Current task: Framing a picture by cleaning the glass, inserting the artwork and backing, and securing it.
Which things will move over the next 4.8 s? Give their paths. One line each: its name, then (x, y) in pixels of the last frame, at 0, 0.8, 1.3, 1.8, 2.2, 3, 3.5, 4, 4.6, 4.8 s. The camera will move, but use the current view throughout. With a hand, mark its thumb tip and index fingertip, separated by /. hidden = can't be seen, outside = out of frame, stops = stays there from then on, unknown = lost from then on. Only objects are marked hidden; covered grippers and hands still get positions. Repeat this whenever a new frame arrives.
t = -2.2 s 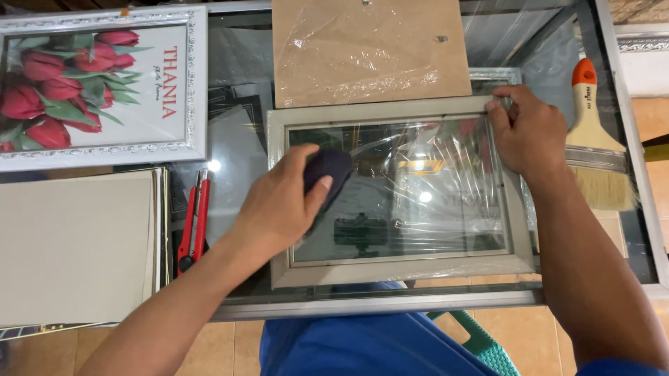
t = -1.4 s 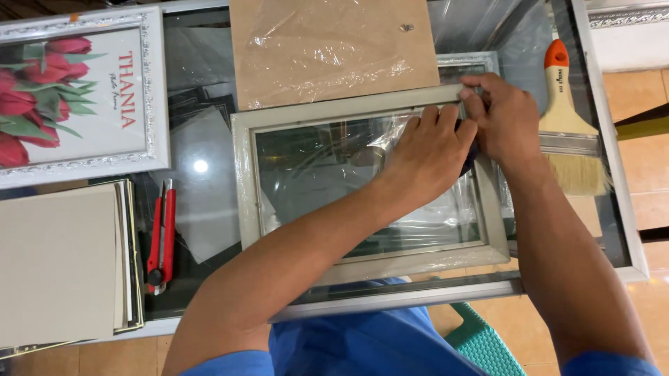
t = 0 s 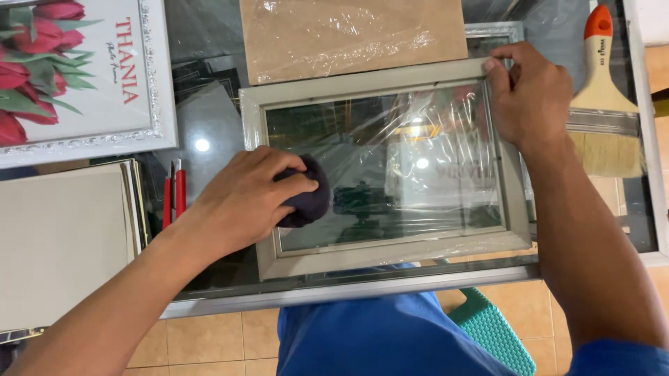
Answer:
dark navy cleaning cloth: (307, 192) (325, 202) (478, 202) (454, 122) (527, 127) (458, 121) outside outside stops
wide paintbrush with orange-tipped handle: (601, 99) (601, 99) (601, 99) (601, 99) (601, 99) (601, 99) (601, 99) (629, 122) (331, 113) (538, 111)
cream picture frame with glass pane: (382, 169) (386, 166) (382, 162) (391, 185) (390, 177) stops
left hand: (287, 210)/(308, 188) (301, 217)/(332, 200) (478, 206)/(488, 203) (447, 130)/(426, 91) (262, 99)/(255, 76) (266, 92)/(265, 88) (264, 92)/(260, 84) (255, 91)/(255, 87) (259, 91)/(252, 93) (263, 92)/(255, 91)
right hand: (494, 63)/(497, 58) (501, 62)/(503, 58) (505, 58)/(509, 56) (497, 101)/(482, 55) (523, 123)/(542, 83) (455, 131)/(472, 106) outside (632, 90)/(654, 113) (335, 106)/(340, 81) (562, 89)/(551, 71)

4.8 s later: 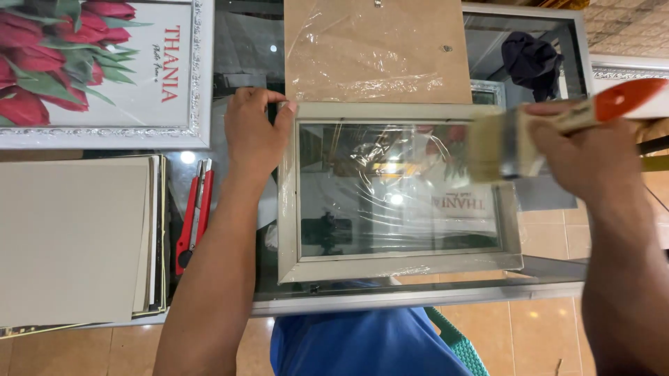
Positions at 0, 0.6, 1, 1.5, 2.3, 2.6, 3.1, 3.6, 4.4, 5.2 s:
wide paintbrush with orange-tipped handle: (544, 134) (521, 188) (348, 251) (570, 229) (455, 196) (417, 130) (383, 78) (319, 117) (364, 129) (374, 187)
left hand: (292, 107)/(283, 106) (292, 107)/(285, 106) (293, 108)/(285, 107) (290, 106)/(284, 107) (289, 105)/(283, 103) (289, 107)/(284, 103) (284, 100)/(282, 104) (257, 98)/(264, 83) (290, 110)/(286, 107) (288, 109)/(287, 103)
right hand: (540, 128)/(532, 114) (511, 189)/(505, 165) (340, 258)/(325, 219) (587, 251)/(557, 224) (464, 203)/(447, 194) (457, 142)/(383, 116) (394, 92)/(387, 69) (335, 134)/(329, 106) (353, 130)/(347, 111) (360, 189)/(355, 165)

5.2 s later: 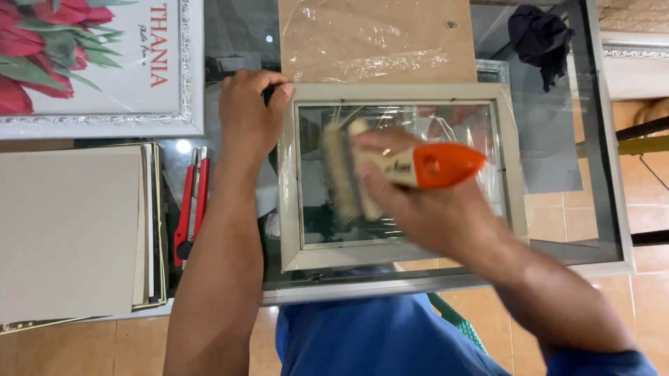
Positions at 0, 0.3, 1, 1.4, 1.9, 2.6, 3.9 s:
wide paintbrush with orange-tipped handle: (382, 169) (452, 197) (528, 115) (534, 227) (470, 231) (356, 112) (635, 153)
left hand: (287, 90)/(286, 84) (289, 91)/(288, 86) (291, 91)/(292, 85) (291, 92)/(289, 87) (290, 92)/(288, 86) (288, 92)/(283, 86) (294, 104)/(284, 88)
right hand: (366, 172)/(360, 147) (441, 203)/(433, 180) (517, 139)/(508, 109) (534, 250)/(497, 224) (468, 264)/(435, 250) (376, 133)/(344, 107) (481, 115)/(481, 88)

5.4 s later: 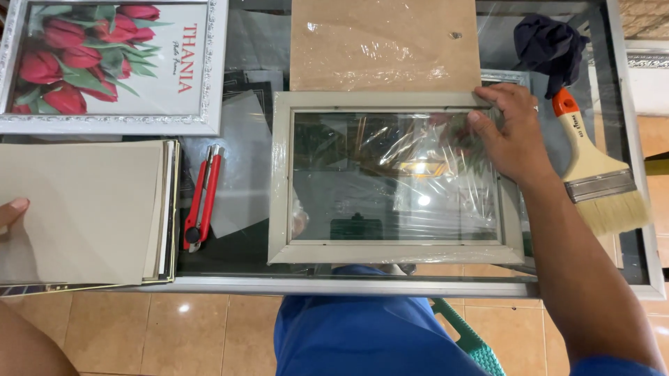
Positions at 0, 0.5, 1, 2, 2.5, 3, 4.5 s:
beige artwork sheet: hidden hidden hidden (410, 129) (397, 168) (393, 173) (389, 172)
clear plastic wrap film: (374, 50) (374, 50) (374, 50) (374, 50) (374, 50) (374, 50) (367, 29)
right hand: (474, 119)/(477, 94) (469, 117)/(476, 92) (460, 138)/(463, 94) (523, 178)/(514, 170) (448, 185)/(444, 141) (408, 205)/(430, 134) (390, 12)/(399, 11)

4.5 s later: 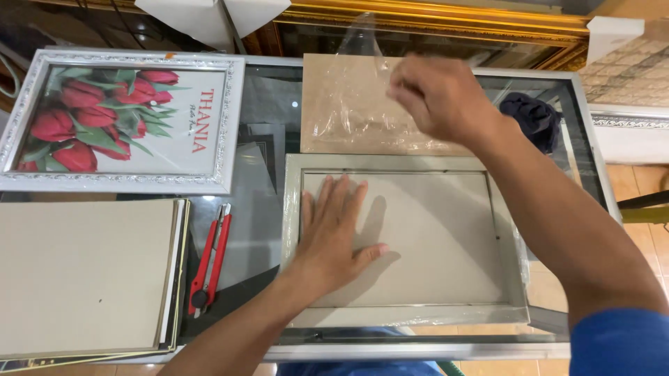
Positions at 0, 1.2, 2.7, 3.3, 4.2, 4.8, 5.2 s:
brown backing board with metal hangers: (376, 104) (376, 104) (376, 104) (376, 104) (376, 104) (385, 130) (399, 175)
clear plastic wrap film: (368, 99) (392, 228) (386, 217) (386, 218) (389, 167) stops
left hand: (385, 248)/(361, 185) (393, 337)/(400, 279) (378, 315)/(368, 276) (375, 313)/(362, 277) (379, 313)/(365, 278) (379, 318)/(366, 282) (378, 318)/(364, 283)
right hand: (391, 90)/(399, 90) (461, 220)/(460, 182) (434, 156)/(437, 156) (435, 158)/(437, 158) (397, 97)/(407, 92) unknown

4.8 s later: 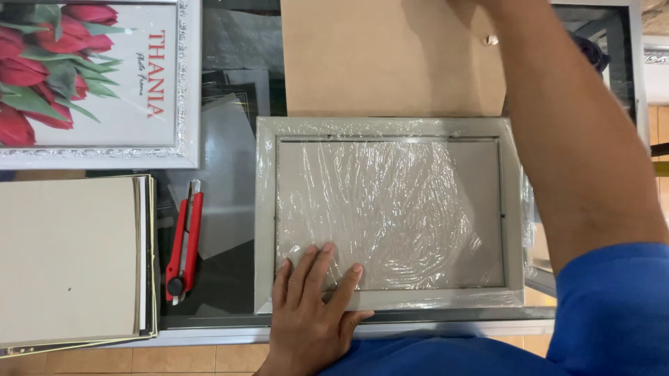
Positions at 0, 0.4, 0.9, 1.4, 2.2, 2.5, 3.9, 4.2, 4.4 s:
brown backing board with metal hangers: (381, 107) (363, 172) (379, 239) (394, 231) (398, 221) (398, 214) (390, 203) stops
left hand: (371, 309)/(358, 269) (370, 308)/(355, 270) (365, 308)/(355, 281) (368, 308)/(349, 280) (370, 310)/(350, 283) (351, 321)/(346, 313) (316, 205)/(313, 196) (320, 127)/(324, 121) (316, 124)/(321, 118)

